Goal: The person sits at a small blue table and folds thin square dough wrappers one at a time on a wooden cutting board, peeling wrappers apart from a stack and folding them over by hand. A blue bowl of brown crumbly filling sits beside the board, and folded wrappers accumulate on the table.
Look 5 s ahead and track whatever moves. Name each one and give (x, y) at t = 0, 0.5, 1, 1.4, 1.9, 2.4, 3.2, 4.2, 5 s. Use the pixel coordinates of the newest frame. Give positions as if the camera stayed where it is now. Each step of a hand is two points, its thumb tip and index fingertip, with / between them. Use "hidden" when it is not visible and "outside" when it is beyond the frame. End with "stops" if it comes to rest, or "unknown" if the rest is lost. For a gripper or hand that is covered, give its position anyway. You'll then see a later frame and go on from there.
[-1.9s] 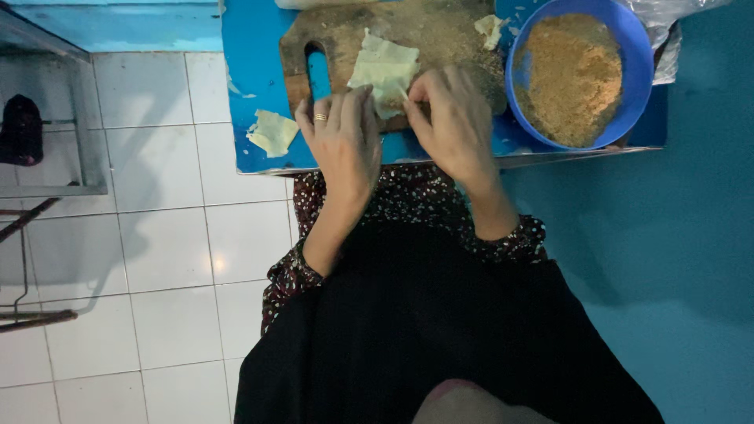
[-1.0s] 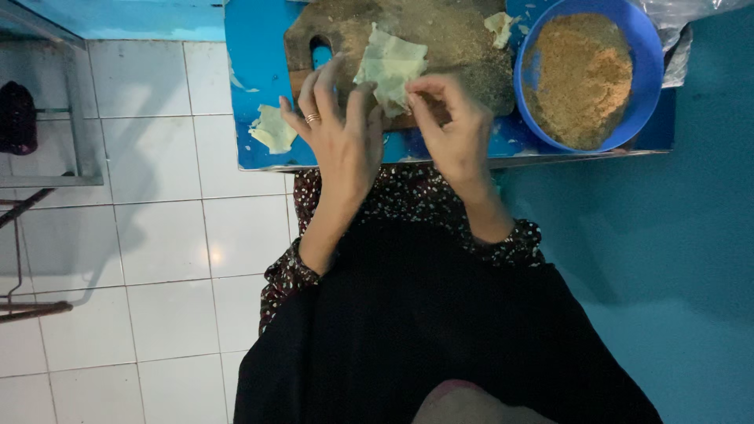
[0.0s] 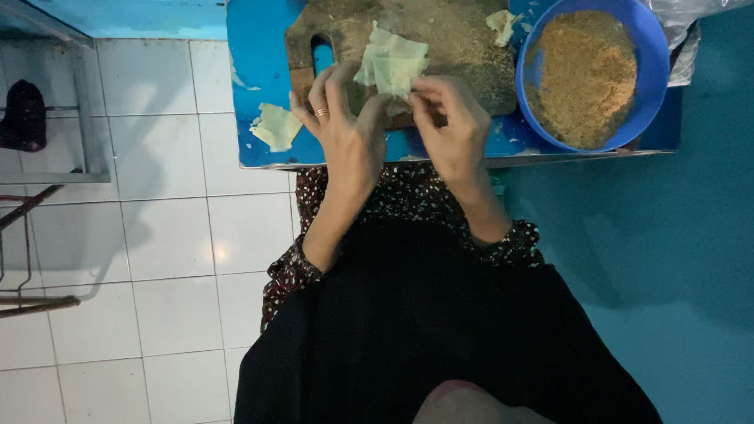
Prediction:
left hand: (378, 106)/(382, 96) (382, 101)/(379, 85) (361, 94)/(379, 82) (354, 99)/(355, 96) (356, 108)/(351, 107) (372, 116)/(371, 112) (364, 110)/(360, 107) (369, 103)/(368, 111) (379, 122)/(378, 114)
right hand: (413, 96)/(421, 80) (399, 106)/(399, 93) (408, 110)/(399, 96) (407, 112)/(396, 97) (402, 117)/(397, 102) (410, 115)/(404, 101) (405, 108)/(402, 91) (388, 92)/(399, 89) (403, 97)/(402, 90)

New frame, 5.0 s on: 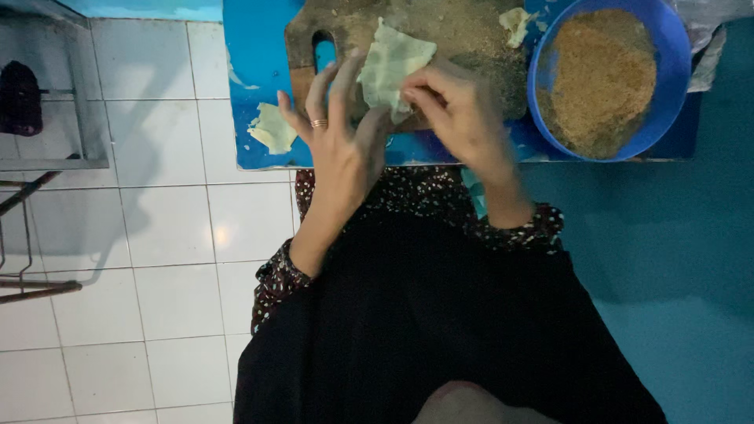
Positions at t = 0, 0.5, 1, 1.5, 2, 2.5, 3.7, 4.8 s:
left hand: (382, 119)/(382, 111) (370, 118)/(367, 110) (368, 117)/(362, 114) (381, 114)/(377, 113) (378, 107)/(369, 109) (375, 96)/(367, 90) (386, 94)/(376, 91) (384, 86)/(368, 57)
right hand: (408, 93)/(407, 86) (447, 70)/(446, 57) (416, 112)/(410, 99) (407, 106)/(411, 97) (401, 126)/(406, 100) (396, 91)/(402, 82) (393, 86)/(396, 76) (390, 32)/outside

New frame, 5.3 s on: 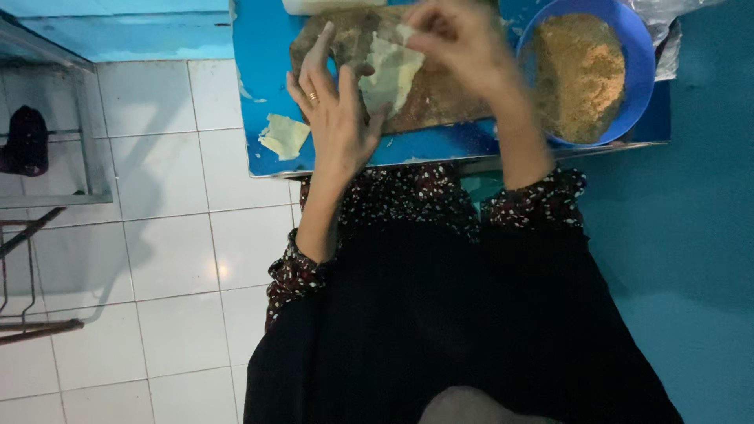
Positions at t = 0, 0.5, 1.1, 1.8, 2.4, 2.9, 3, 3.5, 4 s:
left hand: (383, 102)/(364, 75) (376, 106)/(367, 95) (362, 112)/(353, 108) (364, 127)/(353, 126) (371, 118)/(363, 108) (380, 111)/(377, 91) (375, 119)/(372, 90) (373, 119)/(369, 113) (374, 112)/(362, 106)
right hand: (409, 44)/(412, 28) outside (525, 104)/(531, 89) (413, 97)/(421, 83) (402, 101)/(419, 91) (405, 108)/(409, 96) (401, 114)/(402, 101) (398, 138)/(394, 111) (385, 108)/(387, 92)

